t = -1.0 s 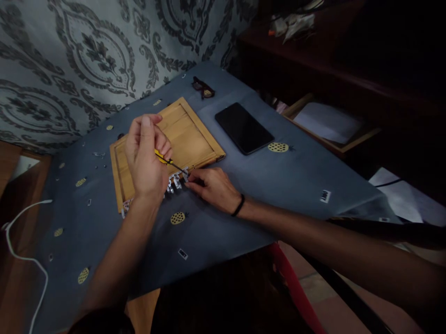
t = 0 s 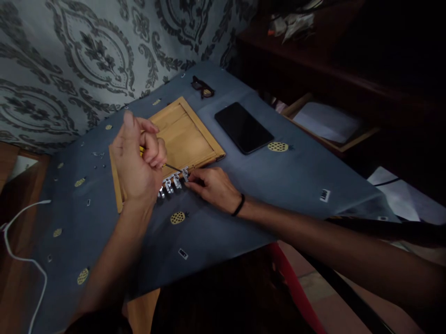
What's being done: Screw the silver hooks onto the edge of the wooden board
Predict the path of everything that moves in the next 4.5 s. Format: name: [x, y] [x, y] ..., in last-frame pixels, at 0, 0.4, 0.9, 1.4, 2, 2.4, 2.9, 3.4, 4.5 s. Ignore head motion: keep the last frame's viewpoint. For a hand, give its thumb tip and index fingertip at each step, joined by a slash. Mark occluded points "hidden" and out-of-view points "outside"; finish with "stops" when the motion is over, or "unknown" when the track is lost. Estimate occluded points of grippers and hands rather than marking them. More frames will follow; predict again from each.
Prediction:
yellow and black screwdriver: [156, 159] [162, 158] [163, 158] [165, 150] [162, 160] [159, 157] [163, 158] [164, 158] [169, 150]
left hand: [125, 104]/[154, 135] [139, 108]/[162, 136] [147, 107]/[167, 130] [152, 97]/[174, 133] [158, 113]/[166, 144] [153, 107]/[162, 141] [153, 112]/[166, 144] [161, 116]/[171, 144] [167, 99]/[175, 132]

